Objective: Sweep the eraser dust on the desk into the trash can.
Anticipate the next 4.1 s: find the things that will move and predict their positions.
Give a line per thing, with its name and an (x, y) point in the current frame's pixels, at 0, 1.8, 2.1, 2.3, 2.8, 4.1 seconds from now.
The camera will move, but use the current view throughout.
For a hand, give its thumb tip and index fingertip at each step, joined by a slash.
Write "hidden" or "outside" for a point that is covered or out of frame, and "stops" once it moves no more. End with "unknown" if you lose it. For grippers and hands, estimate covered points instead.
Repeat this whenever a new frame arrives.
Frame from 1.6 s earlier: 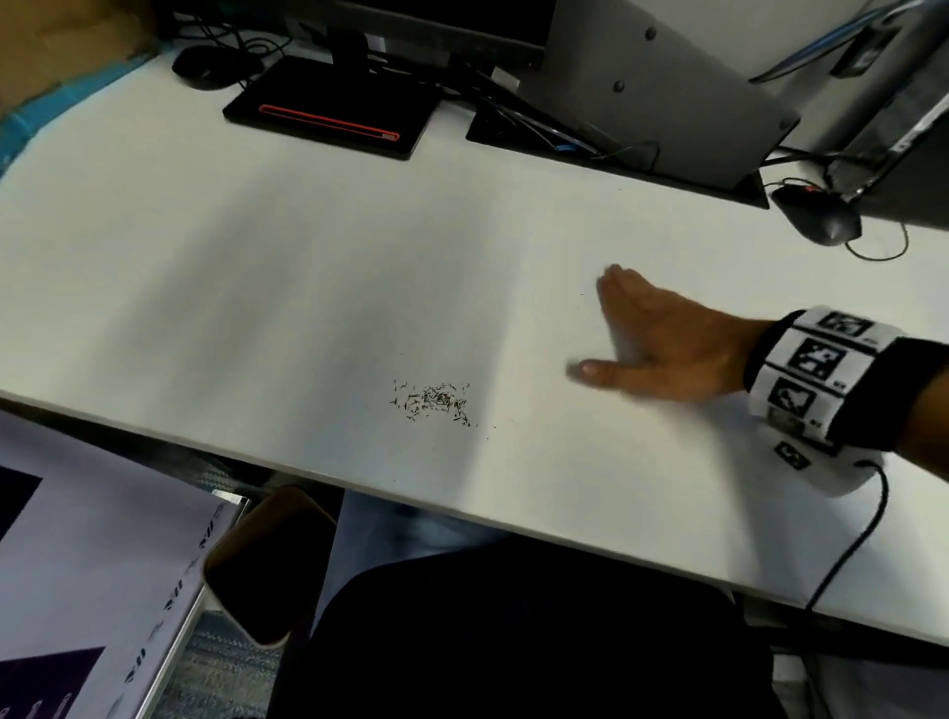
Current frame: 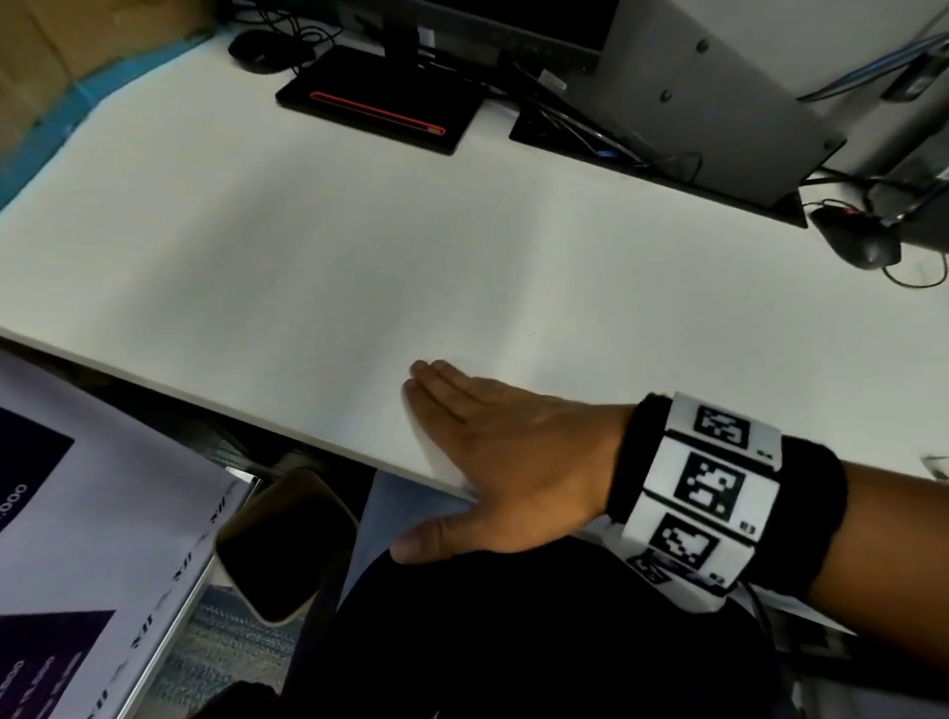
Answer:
dark eraser dust: (455, 406) (455, 406) (455, 406) (455, 406) (427, 416) (406, 419)
small beige trash can: (286, 546) hidden hidden hidden (288, 493) (293, 507)

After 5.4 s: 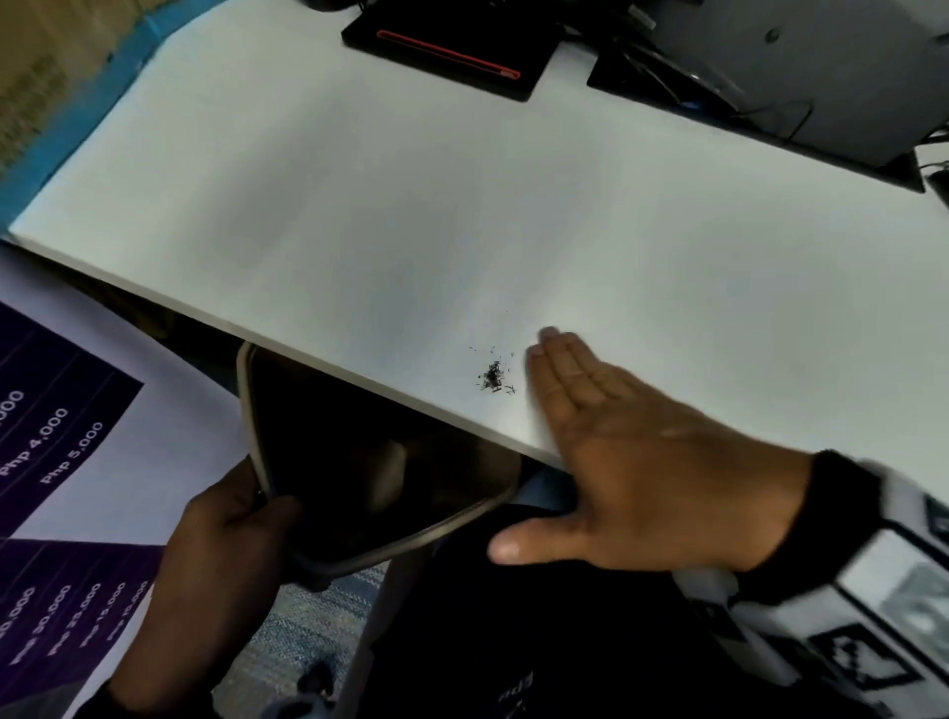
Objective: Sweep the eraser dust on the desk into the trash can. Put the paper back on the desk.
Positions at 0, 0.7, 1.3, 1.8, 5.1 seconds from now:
dark eraser dust: (494, 377) (443, 392) hidden hidden hidden
small beige trash can: (371, 464) (361, 468) (348, 468) (351, 466) hidden
right hand: (491, 555)/(522, 343) (414, 536)/(451, 322) (394, 607)/(409, 363) (371, 539)/(407, 327) outside

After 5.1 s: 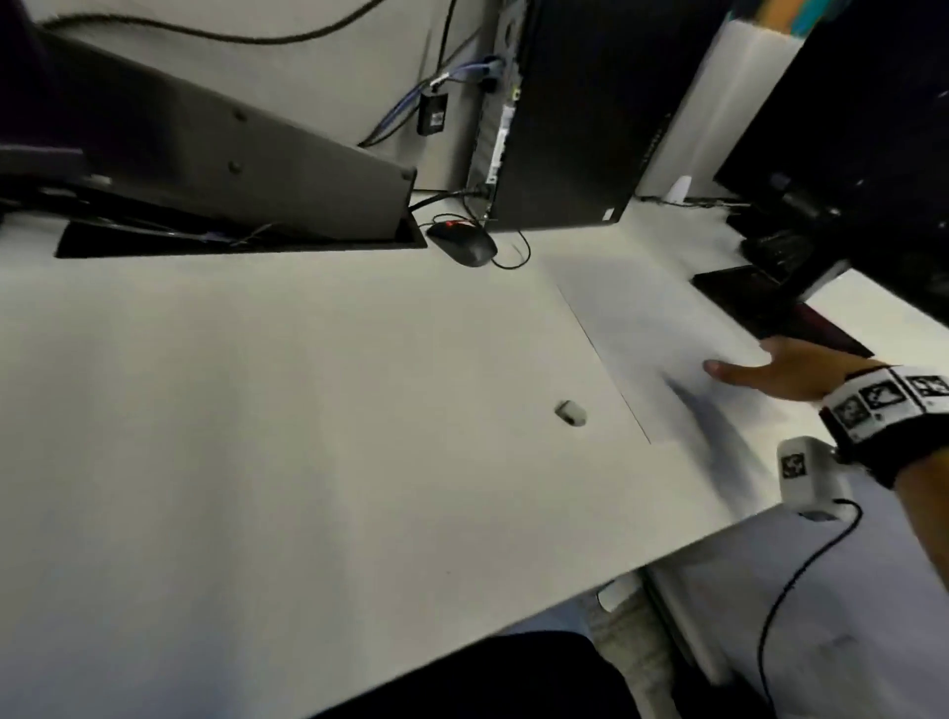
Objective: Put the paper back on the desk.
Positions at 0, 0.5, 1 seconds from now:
white sheet of paper: (660, 341) (679, 348) (581, 285)
right hand: (704, 368)/(765, 353) (721, 374)/(765, 382) (586, 335)/(570, 326)

